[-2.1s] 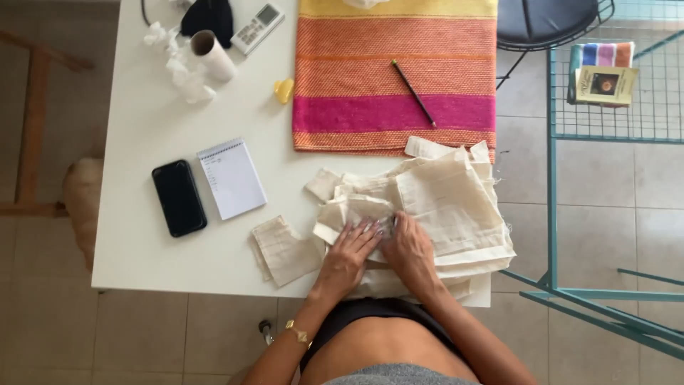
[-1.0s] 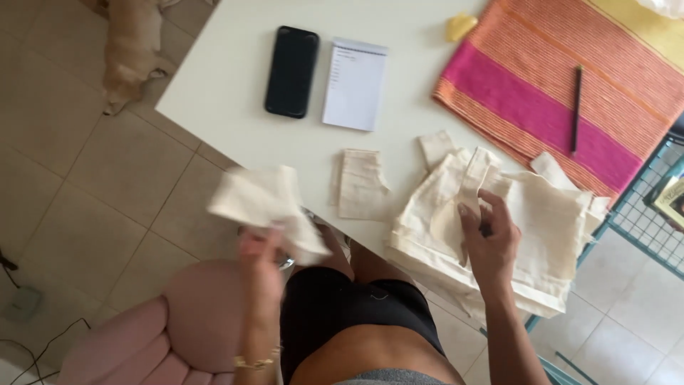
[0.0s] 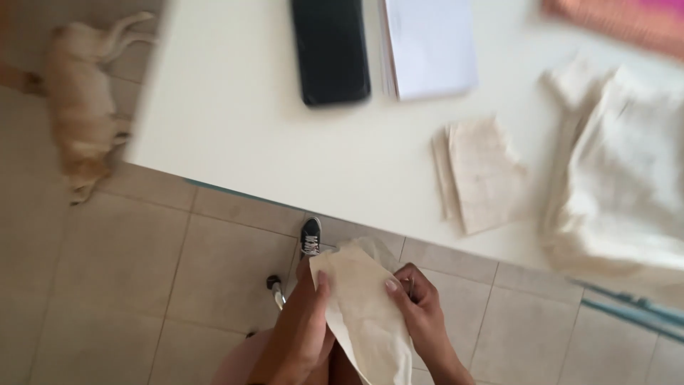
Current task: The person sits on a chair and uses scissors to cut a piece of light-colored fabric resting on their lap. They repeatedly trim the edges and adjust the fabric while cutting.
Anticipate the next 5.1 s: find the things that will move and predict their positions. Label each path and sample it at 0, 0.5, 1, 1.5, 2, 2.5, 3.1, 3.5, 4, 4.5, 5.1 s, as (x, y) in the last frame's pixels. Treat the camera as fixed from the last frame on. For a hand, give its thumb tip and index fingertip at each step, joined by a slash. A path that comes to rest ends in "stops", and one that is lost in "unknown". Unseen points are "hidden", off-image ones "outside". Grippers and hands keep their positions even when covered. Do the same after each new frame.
small metal scissors: (410, 286) (413, 341) (415, 382) outside outside outside (413, 368) (429, 362) (417, 374) (423, 357) (431, 365)
cream fabric piece: (363, 310) (372, 364) outside outside outside outside (390, 343) (387, 342) (385, 350) (402, 367) (395, 357)
cream fabric piece: (376, 252) (390, 289) (402, 319) (413, 346) outside (382, 360) (370, 370) stops
left hand: (319, 269)/(335, 251) (355, 346)/(358, 310) (379, 369)/(394, 350) outside/(398, 372) outside (372, 360)/(378, 353) (375, 332)/(373, 319) (369, 324)/(354, 323) (365, 345)/(369, 323) (391, 351)/(391, 346) (377, 342)/(384, 332)
right hand: (388, 280)/(397, 297) (395, 348)/(396, 360) (403, 372)/(402, 366) (402, 368)/(398, 361) outside outside (411, 363)/(401, 357) (461, 369)/(436, 347) (429, 360)/(420, 364) (413, 357)/(400, 339) (409, 367)/(408, 364)

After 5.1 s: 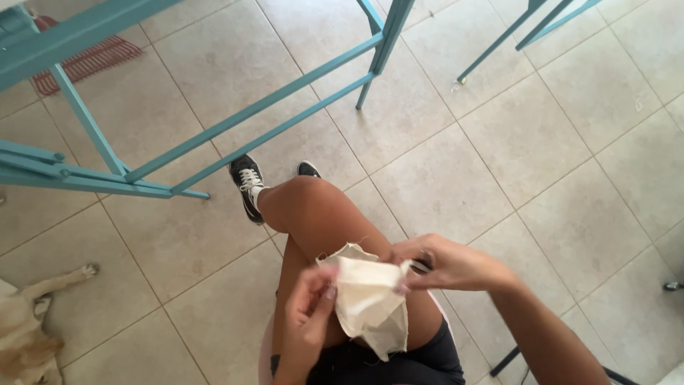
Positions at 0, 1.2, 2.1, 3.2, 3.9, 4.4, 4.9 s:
small metal scissors: (419, 266) (397, 220) (384, 241) (421, 259) (462, 251) (376, 252) (398, 266)
cream fabric piece: (369, 291) (370, 288) (333, 215) (357, 269) (358, 280) (341, 264) (355, 274)
left hand: (334, 289)/(339, 270) (368, 283)/(351, 245) (358, 278)/(350, 272) (303, 240)/(305, 234) (349, 270)/(356, 245) (339, 254)/(329, 244) (364, 240)/(363, 251)
right hand: (392, 290)/(390, 287) (365, 220)/(368, 222) (383, 247)/(372, 226) (387, 285)/(416, 255) (420, 264)/(440, 251) (364, 263)/(363, 260) (394, 295)/(382, 277)

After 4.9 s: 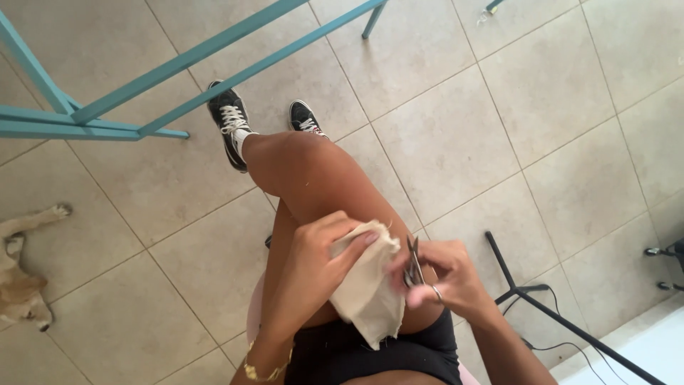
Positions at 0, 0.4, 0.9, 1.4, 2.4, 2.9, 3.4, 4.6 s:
small metal scissors: (415, 267) (408, 332) (410, 347) (408, 348) (417, 353) (419, 352) (431, 357) (433, 315)
cream fabric piece: (361, 273) (356, 339) (361, 357) (359, 357) (367, 361) (368, 356) (373, 356) (392, 363)
left hand: (375, 234)/(372, 244) (382, 290)/(375, 313) (380, 302)/(344, 335) (386, 310)/(360, 343) (393, 315)/(374, 345) (395, 316)/(383, 341) (387, 309)/(367, 337) (403, 369)/(348, 368)
right hand: (410, 310)/(392, 273) outside/(380, 338) outside/(370, 348) outside/(373, 344) outside/(379, 357) outside/(381, 356) outside/(394, 366) (390, 342)/(408, 320)

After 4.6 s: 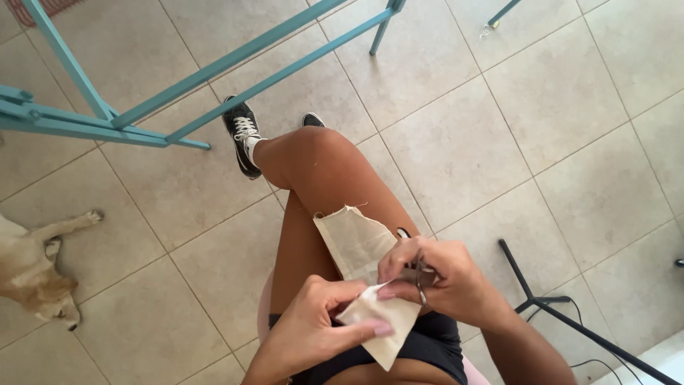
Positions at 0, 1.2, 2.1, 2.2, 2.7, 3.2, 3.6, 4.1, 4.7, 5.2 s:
small metal scissors: (420, 273) (361, 244) (370, 233) (368, 239) (364, 242) (363, 243) (363, 243) (364, 244) (371, 233) (364, 243)
cream fabric piece: (383, 319) (356, 186) stops
left hand: (394, 327)/(342, 324) (333, 220)/(339, 223) (341, 222)/(343, 234) (340, 223)/(343, 234) (344, 225)/(341, 243) (345, 224)/(341, 245) stops
right hand: (381, 299)/(397, 277) (347, 276)/(345, 251) (355, 260)/(355, 242) (356, 272)/(353, 250) (355, 273)/(351, 252) (355, 275)/(352, 255) (356, 274)/(350, 254) (357, 278)/(352, 258) (365, 262)/(357, 246) (356, 276)/(353, 258)

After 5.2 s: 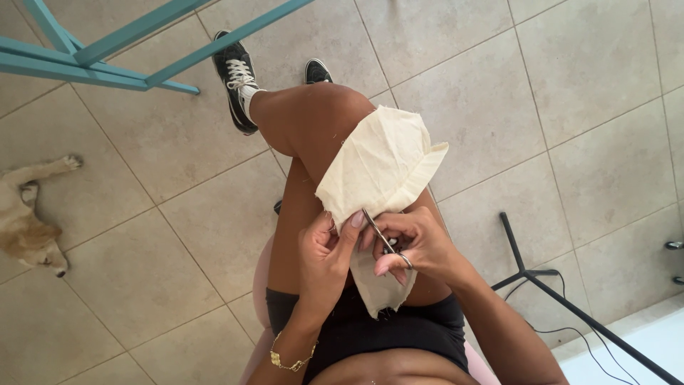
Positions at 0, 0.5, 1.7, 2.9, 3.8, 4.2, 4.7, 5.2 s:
small metal scissors: (381, 235) (381, 235) (386, 240) (385, 238) (419, 238) (404, 232) (433, 216) (505, 253)
cream fabric piece: (379, 167) (380, 168) (382, 169) (384, 174) (386, 175) (390, 175) (384, 180) (428, 307)
left hand: (361, 215)/(361, 241) (361, 215)/(361, 243) (360, 217)/(361, 244) (358, 226)/(358, 251) (361, 226)/(339, 260) (357, 222)/(341, 260) (354, 225)/(345, 251) (418, 322)/(411, 282)
right hand: (370, 274)/(366, 249) (372, 274)/(366, 249) (376, 278)/(370, 253) (377, 275)/(371, 252) (387, 231)/(397, 213) (373, 212)/(377, 213) (380, 225)/(383, 219) (444, 250)/(475, 215)

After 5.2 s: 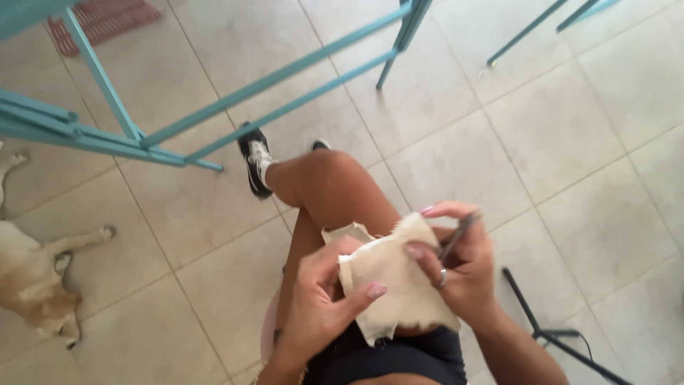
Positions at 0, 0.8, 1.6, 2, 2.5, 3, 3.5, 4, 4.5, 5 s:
small metal scissors: (453, 244) (421, 273) (415, 263) (405, 267) (452, 255) (419, 306) (426, 307) (427, 307) (427, 304) (457, 269)
cream fabric piece: (398, 283) (368, 272) (368, 268) (368, 273) (389, 301) (395, 279) (400, 279) (403, 283) stops
left hand: (385, 281)/(382, 261) (376, 263)/(373, 260) (367, 260)/(365, 266) (368, 267)/(366, 273) (370, 281)/(372, 289) (383, 285)/(381, 287) (389, 287)/(393, 288) (399, 294)/(395, 296) stops
right hand: (409, 246)/(428, 219) (383, 254)/(383, 248) (381, 250)/(379, 246) (383, 256)/(377, 255) (419, 292)/(427, 263) (411, 351)/(434, 333) (420, 359)/(446, 340) (419, 357)/(439, 340) (414, 346)/(438, 330) (424, 313)/(422, 269)

